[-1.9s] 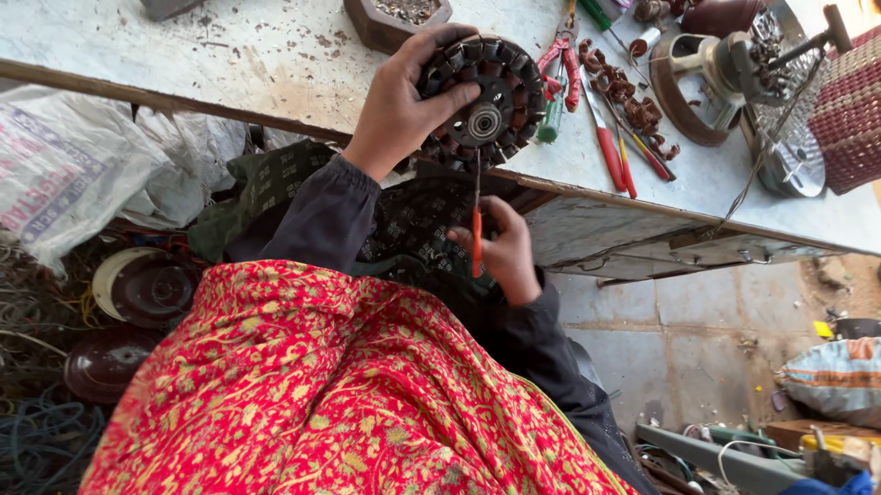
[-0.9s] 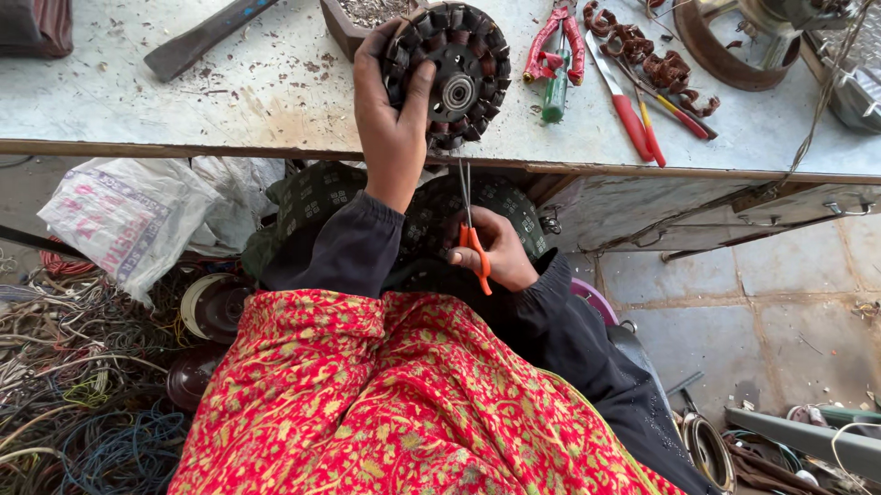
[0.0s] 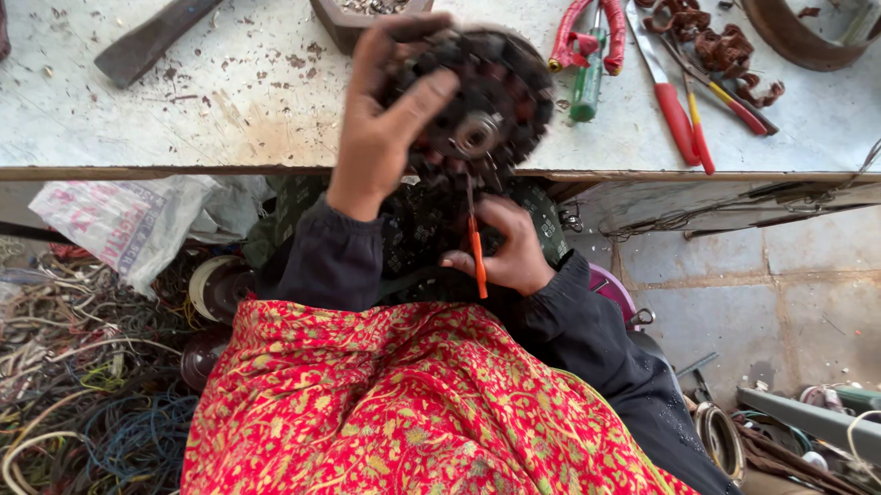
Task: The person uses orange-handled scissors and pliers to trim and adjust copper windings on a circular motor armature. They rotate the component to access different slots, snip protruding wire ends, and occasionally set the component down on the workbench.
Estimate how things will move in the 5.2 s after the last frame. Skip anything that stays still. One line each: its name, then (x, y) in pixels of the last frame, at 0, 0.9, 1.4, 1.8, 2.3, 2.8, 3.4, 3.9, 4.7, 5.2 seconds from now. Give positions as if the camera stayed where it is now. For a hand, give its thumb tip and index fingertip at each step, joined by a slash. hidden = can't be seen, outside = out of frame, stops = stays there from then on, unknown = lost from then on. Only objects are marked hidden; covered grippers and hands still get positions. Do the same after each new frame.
circular motor armature: (468, 107) (469, 83) (472, 81) (471, 89) (475, 101) (475, 94) (476, 101) (475, 93) (450, 71) (450, 71)
orange-handled scissors: (475, 234) (493, 213) (500, 209) (492, 219) (481, 221) (490, 213) (478, 231) (482, 212) (482, 195) (483, 193)
left hand: (449, 84)/(437, 28) (457, 63)/(408, 25) (460, 77)/(417, 21) (457, 81)/(417, 26) (461, 93)/(428, 31) (456, 82)/(415, 25) (462, 89)/(424, 26) (461, 82)/(421, 21) (511, 254)/(456, 184) (507, 240)/(474, 182)
right hand: (445, 263)/(475, 232) (463, 232)/(473, 216) (483, 239)/(481, 228) (460, 247)/(473, 206) (442, 247)/(464, 194) (458, 235)/(456, 218) (447, 261)/(455, 212) (453, 245)/(458, 204) (458, 211)/(465, 189) (459, 203)/(466, 187)

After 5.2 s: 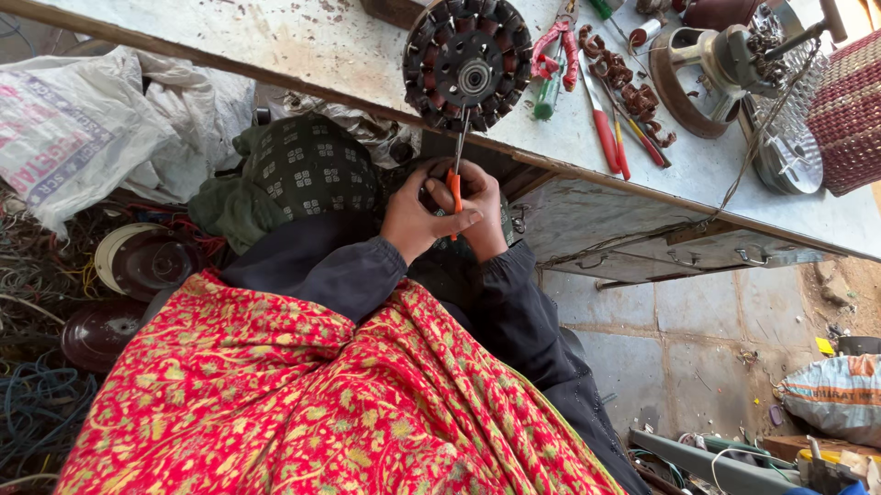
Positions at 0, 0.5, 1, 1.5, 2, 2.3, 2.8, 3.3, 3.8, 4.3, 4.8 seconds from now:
orange-handled scissors: (456, 176) (457, 169) (455, 164) (451, 170) (448, 163) (447, 160) (453, 158) (455, 164) (453, 156) (459, 161) (463, 158)
left hand: (473, 217)/(449, 165) (477, 206)/(451, 161) (480, 204)/(446, 151) (468, 218)/(441, 138) (466, 213)/(445, 141) (469, 204)/(445, 145) (473, 200)/(446, 147) (469, 215)/(447, 134) (472, 201)/(446, 136) (466, 182)/(433, 130) (477, 193)/(454, 142)
right hand: (431, 182)/(439, 171) (434, 177)/(438, 164) (433, 175)/(433, 160) (420, 186)/(435, 158) (418, 182)/(435, 156) (425, 174)/(435, 163) (430, 170)/(439, 160) (427, 182)/(438, 150) (429, 175)/(434, 147) (442, 173)/(446, 148) (441, 172)/(446, 158)

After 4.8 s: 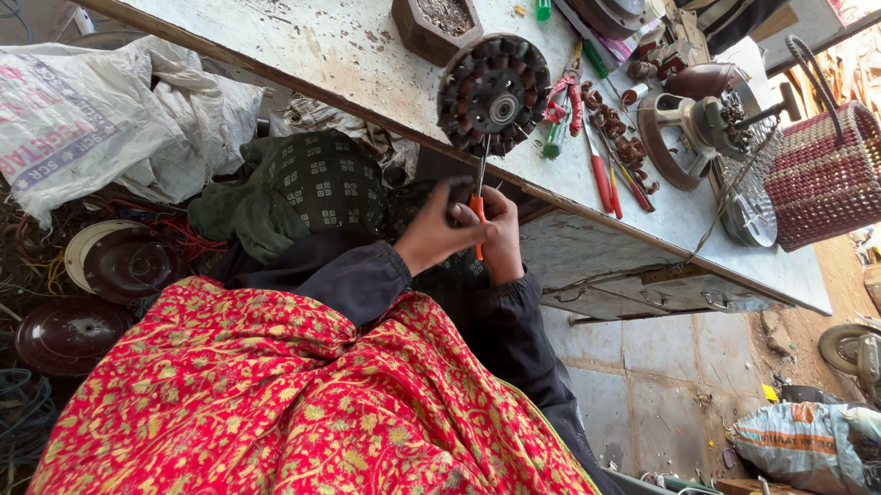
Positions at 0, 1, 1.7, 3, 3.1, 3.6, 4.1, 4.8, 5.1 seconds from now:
circular motor armature: (494, 96) (494, 96) (504, 103) (501, 107) (505, 109) (506, 116) (509, 117) (510, 120) (513, 113)
orange-handled scissors: (478, 198) (481, 201) (468, 210) (476, 210) (479, 211) (469, 208) (469, 214) (467, 215) (452, 237)
left hand: (491, 231)/(470, 182) (498, 246)/(474, 205) (523, 100)/(493, 28) (492, 90)/(489, 52) (498, 92)/(494, 49) (501, 96)/(498, 58) (499, 98)/(496, 61) (500, 100)/(499, 62) (500, 91)/(498, 53)
right hand: (456, 208)/(460, 196) (458, 208)/(461, 206) (441, 213)/(461, 219) (452, 225)/(456, 215) (458, 226)/(458, 217) (438, 220)/(452, 203) (442, 218)/(449, 213) (438, 220)/(448, 213) (427, 249)/(438, 243)

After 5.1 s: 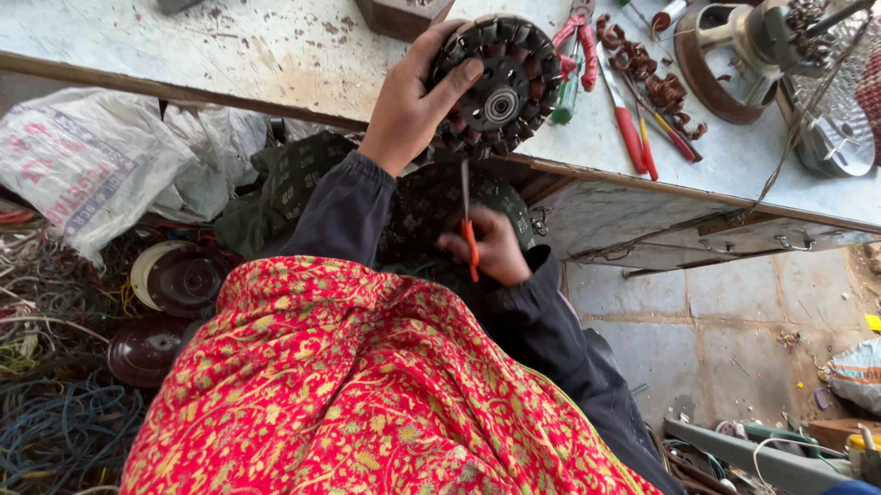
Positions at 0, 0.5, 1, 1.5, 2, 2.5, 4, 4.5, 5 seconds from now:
circular motor armature: (496, 88) (485, 62) (531, 87) (531, 87) (531, 87) (514, 82) (473, 89) (495, 92) (505, 110)
orange-handled scissors: (467, 224) (487, 244) (529, 243) (511, 242) (603, 188) (605, 145) (607, 178) stops
pliers with thin red and yellow handles: (654, 122) (654, 122) (654, 122) (654, 122) (654, 122) (654, 122) (701, 152) (808, 192) (722, 183)
left hand: (474, 69)/(468, 22) (455, 44)/(440, 10) (545, 270)/(534, 199) (515, 237)/(520, 208) (511, 207)/(518, 177) (472, 88)/outside (451, 87)/(430, 54) (476, 85)/(461, 45) (472, 122)/(508, 108)
right hand: (443, 241)/(454, 232) (458, 264)/(481, 231) (518, 252)/(585, 199) (494, 269)/(538, 208) (596, 201)/(615, 179) (605, 147)/(604, 149) (710, 159)/(709, 155) (819, 222)/(797, 217) (769, 220)/(722, 168)

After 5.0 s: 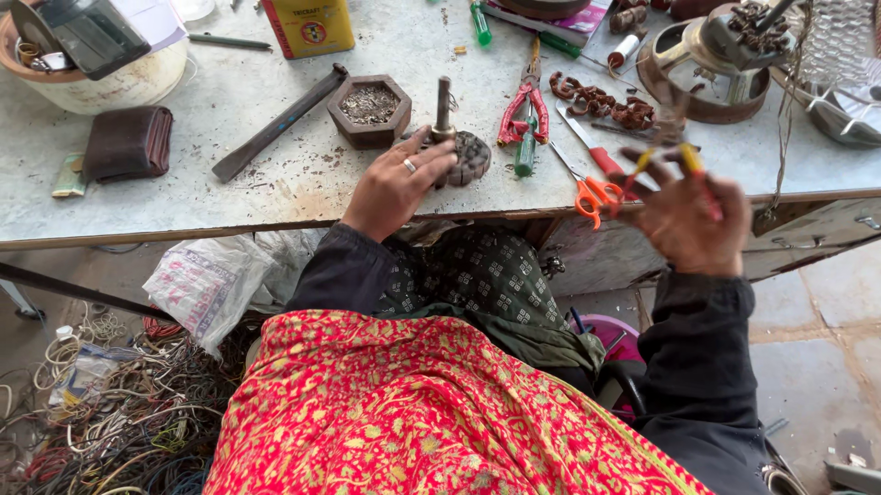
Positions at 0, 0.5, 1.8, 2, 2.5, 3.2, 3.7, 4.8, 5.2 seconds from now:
pliers with thin red and yellow handles: (666, 155) (520, 216) (483, 236) (484, 239) (481, 231) (482, 225) (479, 214) (629, 153) (613, 141)
left hand: (432, 171)/(451, 152) (432, 209)/(433, 177) (466, 158)/(453, 133) (465, 155)/(455, 133) (459, 147)/(451, 142) (456, 134)/(452, 136) (458, 131)/(455, 141) (458, 140)/(447, 139) (456, 151)/(443, 117)
right hand: (716, 176)/(662, 142) (563, 248)/(524, 221) (500, 263)/(500, 236) (496, 259)/(496, 237) (494, 264)/(487, 242) (496, 247)/(501, 217) (496, 232)/(509, 202) (636, 176)/(659, 139) (587, 154)/(611, 118)

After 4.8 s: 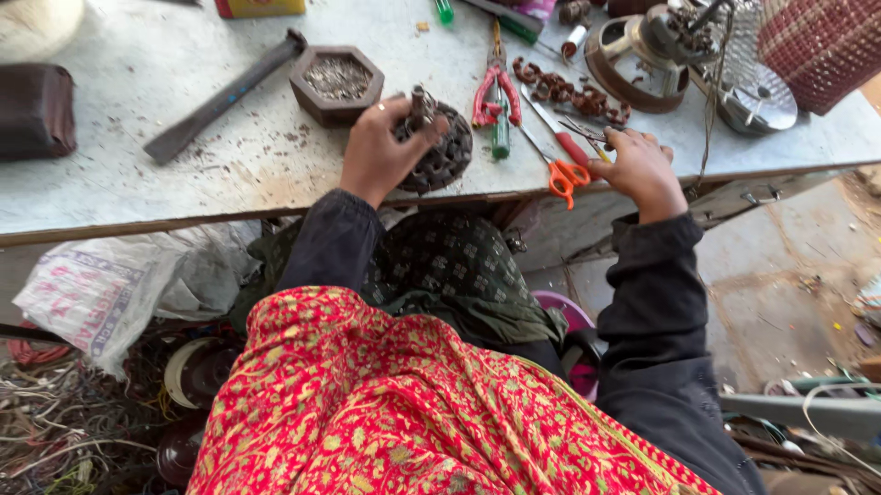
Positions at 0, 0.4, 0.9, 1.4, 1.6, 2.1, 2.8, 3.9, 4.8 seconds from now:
yellow rectangular tin with tools: (262, 7) (262, 7) outside outside outside outside outside stops
left hand: (443, 125)/(424, 122) (444, 136)/(423, 98) outside (263, 13)/outside (273, 19)/(276, 7) (278, 17)/outside (276, 13)/outside outside outside
right hand: (591, 165)/(610, 131) (556, 143)/(577, 109) (523, 166)/(514, 136) (532, 168)/(523, 145) (526, 160)/(516, 140) (526, 163)/(515, 141) (532, 158)/(521, 144) (529, 161)/(518, 151) (522, 153)/(511, 144)

